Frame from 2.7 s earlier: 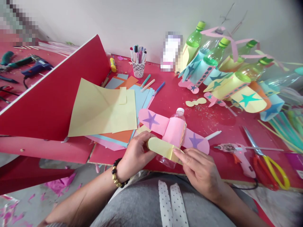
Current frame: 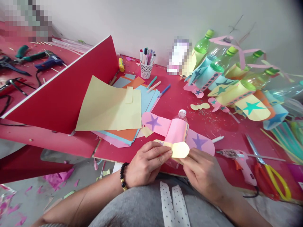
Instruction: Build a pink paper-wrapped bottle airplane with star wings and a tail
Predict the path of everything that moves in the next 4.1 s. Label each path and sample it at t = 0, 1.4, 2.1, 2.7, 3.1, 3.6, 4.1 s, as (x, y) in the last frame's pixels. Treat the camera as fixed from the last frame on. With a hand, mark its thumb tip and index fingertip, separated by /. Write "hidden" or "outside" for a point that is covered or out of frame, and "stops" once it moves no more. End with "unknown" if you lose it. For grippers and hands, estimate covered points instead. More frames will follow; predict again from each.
pink bottle airplane with star wings and yellow tail: (177, 134) (182, 135) (184, 135) (183, 134) (182, 134) (182, 134) (185, 137)
left hand: (163, 162)/(177, 153) (170, 167)/(183, 159) (169, 168)/(184, 160) (171, 164)/(182, 154) (172, 165)/(183, 154) (171, 165)/(183, 156) (170, 170)/(182, 164)
right hand: (186, 160)/(176, 159) (185, 171)/(180, 159) (186, 170)/(182, 156) (183, 169)/(179, 157) (183, 169)/(179, 159) (183, 172)/(179, 158) (205, 130)/(201, 119)

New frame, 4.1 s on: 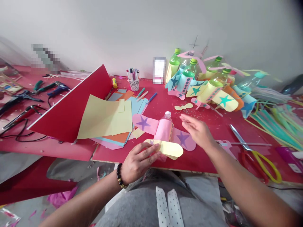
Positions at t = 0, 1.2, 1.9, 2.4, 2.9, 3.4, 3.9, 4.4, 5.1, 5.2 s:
pink bottle airplane with star wings and yellow tail: (164, 131) (168, 106) (168, 107) (169, 104) stops
pink hot glue gun: (225, 145) (225, 145) (225, 145) (225, 145) (225, 145) (225, 145) (225, 145) (225, 145) (227, 126) (221, 120)
left hand: (153, 161)/(162, 153) (169, 131)/(161, 122) (156, 123)/(153, 117) (162, 118)/(159, 111) (167, 118)/(164, 110) (167, 120)/(163, 111) (165, 120)/(162, 111) (156, 121)/(155, 114) stops
right hand: (182, 124)/(179, 116) (168, 90)/(169, 82) (175, 88)/(175, 69) (172, 123)/(175, 112) (166, 117)/(168, 113) (165, 117)/(169, 113) (168, 119)/(170, 114) (190, 168)/(188, 171) (227, 134)/(230, 136) (222, 128)/(226, 129)

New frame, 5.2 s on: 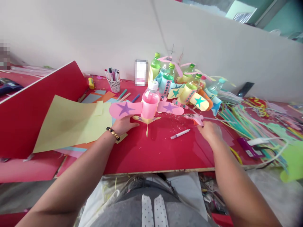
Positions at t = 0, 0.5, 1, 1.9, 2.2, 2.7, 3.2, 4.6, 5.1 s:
pink hot glue gun: (197, 119) (198, 128) stops
left hand: (139, 123)/(139, 115) (143, 123)/(141, 118) (143, 122)/(141, 122) (139, 126)/(136, 119) (125, 118)/(123, 115) (116, 102)/(117, 101) (121, 109)/(120, 107) (109, 95)/(114, 97) (106, 94)/(113, 97)
right hand: (198, 126)/(201, 127) (163, 124)/(162, 116) (156, 120)/(155, 119) (155, 122)/(158, 121) (164, 120)/(167, 123) (179, 107)/(184, 100) (178, 107)/(177, 105) (181, 105)/(182, 101) (185, 104)/(184, 100)

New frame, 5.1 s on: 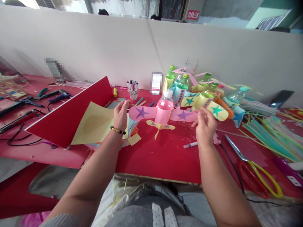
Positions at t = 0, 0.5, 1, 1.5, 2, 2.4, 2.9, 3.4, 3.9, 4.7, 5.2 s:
pink hot glue gun: (216, 137) (216, 137) (216, 137) (216, 137) (216, 137) (216, 137) (216, 137) (216, 137) (216, 137) (216, 137) (211, 129)
yellow paper propeller cutout: hidden hidden hidden hidden hidden (184, 113) (190, 115) (198, 118) (207, 122) (180, 156) (178, 160)
left hand: (127, 100)/(132, 103) (127, 100)/(132, 103) (125, 100)/(132, 103) (124, 100)/(132, 103) (125, 100)/(133, 103) (128, 102)/(134, 103) (127, 102)/(133, 103) (128, 102)/(134, 104) (121, 99)/(127, 100) (174, 175)/(181, 165) (177, 181)/(182, 164)
right hand: (200, 112)/(199, 108) (201, 112)/(199, 108) (206, 112)/(202, 109) (213, 111)/(209, 108) (231, 126)/(230, 123) (202, 122)/(198, 119) (175, 118)/(177, 117) (176, 117)/(179, 116) (204, 113)/(203, 116) (205, 145)/(203, 138) (211, 135)/(211, 135)

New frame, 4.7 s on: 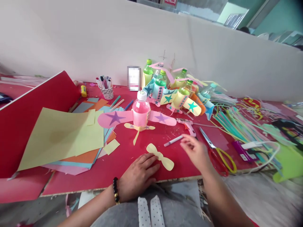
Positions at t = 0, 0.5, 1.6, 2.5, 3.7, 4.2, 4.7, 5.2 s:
pink hot glue gun: (188, 125) (188, 125) (195, 160) (169, 159) (168, 157) (191, 144) (186, 133) (182, 124)
yellow paper propeller cutout: (160, 156) (158, 161) (154, 162) stops
left hand: (154, 178)/(161, 166) (158, 182)/(162, 165) (155, 186)/(160, 167) unknown
right hand: (182, 143)/(181, 135) (188, 130)/(188, 130) (196, 172)/(194, 171) (174, 166)/(170, 157) (175, 164)/(168, 151) (191, 154)/(194, 148) unknown

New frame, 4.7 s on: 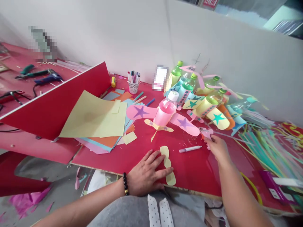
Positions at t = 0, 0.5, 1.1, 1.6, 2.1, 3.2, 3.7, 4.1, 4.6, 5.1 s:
pink hot glue gun: (210, 144) (207, 133) (207, 133) (207, 133) (207, 133) hidden hidden hidden hidden hidden
yellow paper propeller cutout: (168, 164) (168, 164) (165, 166) (167, 165) (168, 152) (176, 103) (176, 92) (175, 92) stops
left hand: (165, 189)/(174, 169) (164, 183)/(172, 165) (160, 171)/(170, 163) (156, 168)/(166, 157) (156, 150)/(155, 150) (159, 98)/(163, 100) (161, 85)/(166, 88) (161, 86)/(166, 88) (162, 88)/(166, 90) (161, 88)/(165, 91)

